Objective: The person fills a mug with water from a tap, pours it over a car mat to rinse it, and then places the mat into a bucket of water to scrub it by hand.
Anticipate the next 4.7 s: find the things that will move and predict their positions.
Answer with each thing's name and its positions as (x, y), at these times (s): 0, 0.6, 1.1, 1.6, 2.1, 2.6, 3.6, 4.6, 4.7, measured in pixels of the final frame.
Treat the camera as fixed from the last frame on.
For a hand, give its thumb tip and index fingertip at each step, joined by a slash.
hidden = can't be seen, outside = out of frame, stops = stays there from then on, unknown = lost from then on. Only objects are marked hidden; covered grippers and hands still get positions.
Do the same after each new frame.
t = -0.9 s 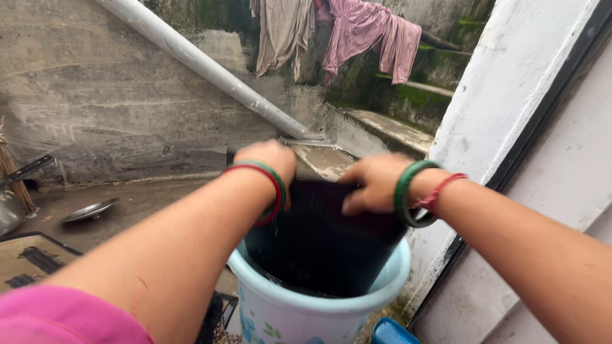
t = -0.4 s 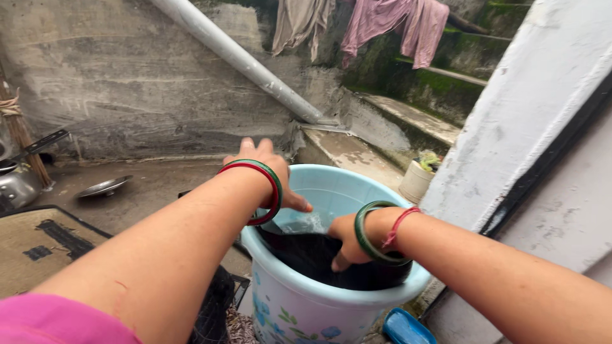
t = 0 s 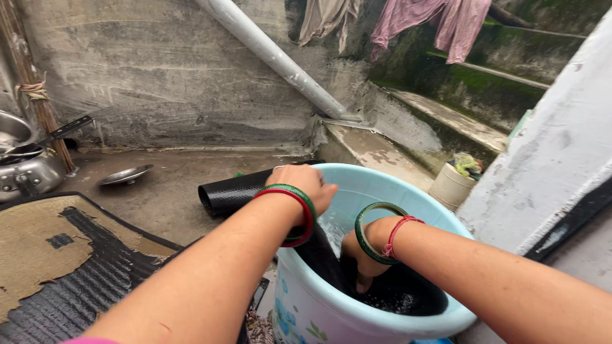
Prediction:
black rubber car mat: (359, 279) (345, 271) (350, 245) (345, 239) (346, 258) (344, 239) (400, 202) (453, 113) (445, 120)
left hand: (328, 193)/(312, 191) (332, 206)/(325, 195) (333, 153)/(311, 174) (333, 265)/(324, 199) (316, 280)/(315, 247) (295, 225)/(304, 212) (362, 181)/(347, 123) (393, 66)/(371, 45) (388, 73)/(370, 49)
right hand: (365, 294)/(353, 274) (384, 296)/(380, 279) (372, 220)/(388, 205) (376, 220)/(366, 206) (365, 239)/(359, 240) (358, 236)/(364, 208) (448, 156)/(451, 117) (571, 87)/(608, 81) (567, 102)/(595, 97)

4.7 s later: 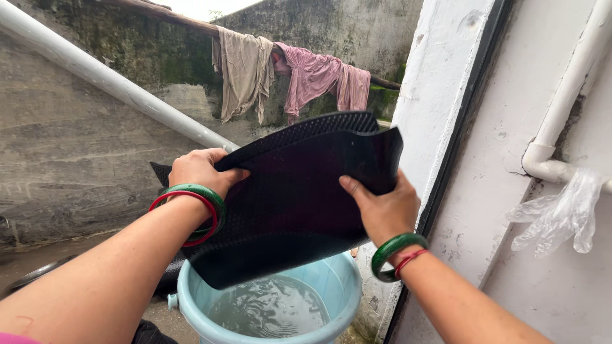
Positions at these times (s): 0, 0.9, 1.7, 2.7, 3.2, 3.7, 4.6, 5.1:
black rubber car mat: (287, 199) (302, 217) (319, 218) (299, 172) (266, 243) (256, 239) (256, 259) (265, 257)
left hand: (246, 174)/(235, 159) (235, 172)/(193, 169) (250, 181)/(237, 178) (257, 95)/(257, 85) (267, 177)/(267, 164) (295, 214)/(292, 168) (252, 292)/(252, 281) (284, 300)/(287, 278)
right hand: (343, 180)/(365, 172) (365, 209)/(377, 204) (388, 204)/(400, 201) (375, 195)/(380, 212) (325, 337)/(341, 318) (301, 308)/(294, 287) (311, 316)/(295, 279) (311, 292)/(281, 276)

